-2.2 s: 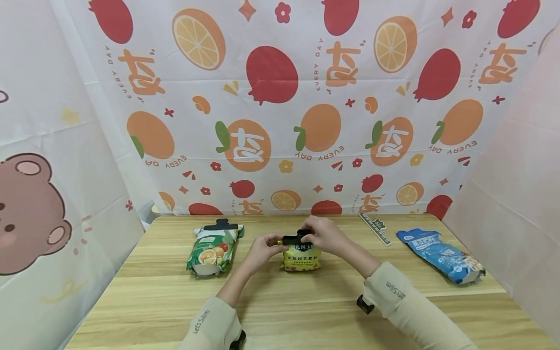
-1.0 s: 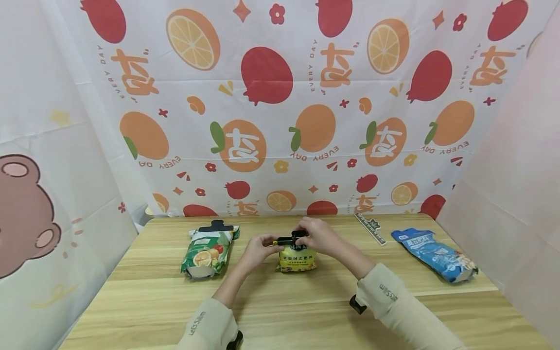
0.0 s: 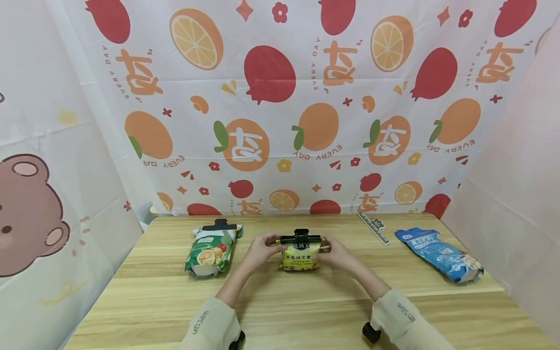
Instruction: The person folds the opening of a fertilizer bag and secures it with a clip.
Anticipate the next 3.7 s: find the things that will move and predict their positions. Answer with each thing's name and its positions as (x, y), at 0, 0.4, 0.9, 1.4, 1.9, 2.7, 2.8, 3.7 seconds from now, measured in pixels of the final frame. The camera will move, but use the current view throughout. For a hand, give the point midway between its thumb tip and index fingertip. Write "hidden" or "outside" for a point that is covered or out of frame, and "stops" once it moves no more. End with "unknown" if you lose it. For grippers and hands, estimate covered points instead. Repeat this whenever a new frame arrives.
black bag clip: (301, 237) (300, 235) (300, 234) (298, 228) (296, 226) stops

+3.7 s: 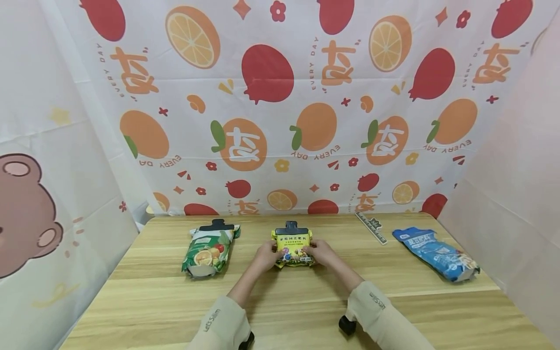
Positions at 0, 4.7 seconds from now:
blue fertilizer bag: (436, 255) (409, 264)
left hand: (266, 248) (386, 286)

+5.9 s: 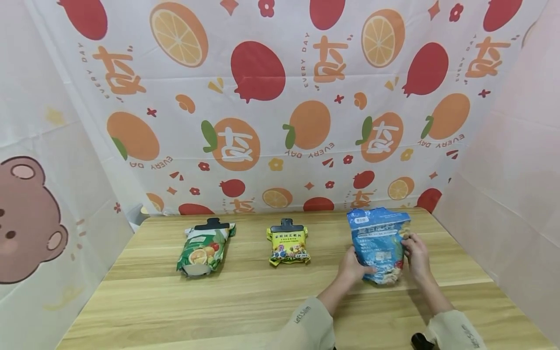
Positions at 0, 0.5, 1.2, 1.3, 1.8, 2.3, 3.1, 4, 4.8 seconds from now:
left hand: (356, 259) (348, 252) (351, 249) (350, 249) (344, 231) (354, 226) (351, 229) (354, 235) (353, 236)
right hand: (389, 242) (379, 245) (380, 238) (380, 239) (395, 227) (393, 221) (393, 224) (366, 233) (368, 232)

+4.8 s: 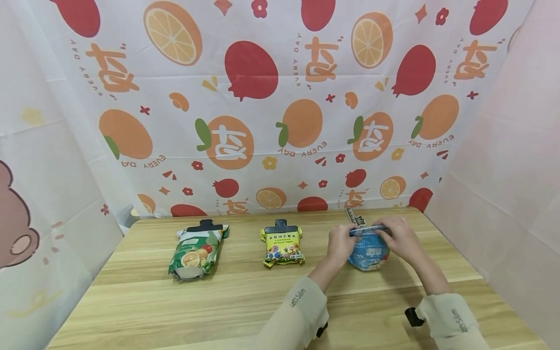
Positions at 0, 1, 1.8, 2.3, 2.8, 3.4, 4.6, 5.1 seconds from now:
right hand: (362, 230) (376, 226) (374, 229) (366, 229) (354, 232) (352, 231) (383, 227) (384, 226)

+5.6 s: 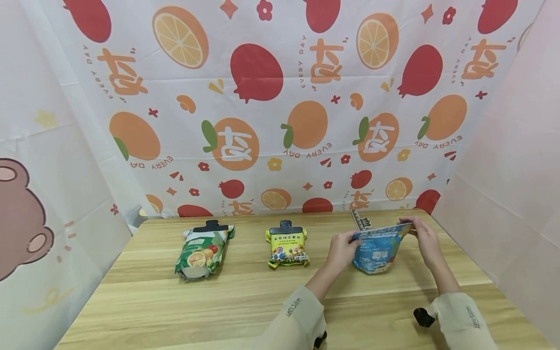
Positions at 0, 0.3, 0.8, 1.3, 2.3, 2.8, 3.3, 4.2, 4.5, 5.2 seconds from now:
blue fertilizer bag: (377, 248) (377, 248) (372, 248) (368, 249) (344, 249) (335, 247) stops
left hand: (350, 237) (349, 237) (343, 236) (339, 236) (314, 235) (306, 233) stops

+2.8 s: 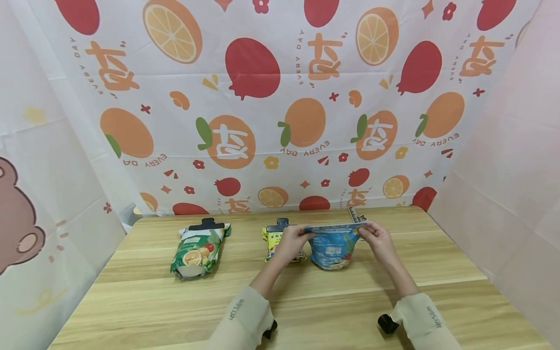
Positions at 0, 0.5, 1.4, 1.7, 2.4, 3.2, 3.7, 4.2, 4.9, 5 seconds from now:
long white printed clip: (357, 218) (357, 218) (357, 218) (357, 219) (360, 223) (364, 227) (363, 214) (353, 201) (347, 205) (345, 205)
right hand: (346, 229) (348, 220) (347, 235) (349, 239) (354, 227) (354, 222) (353, 208) (346, 199) (342, 202) (341, 202)

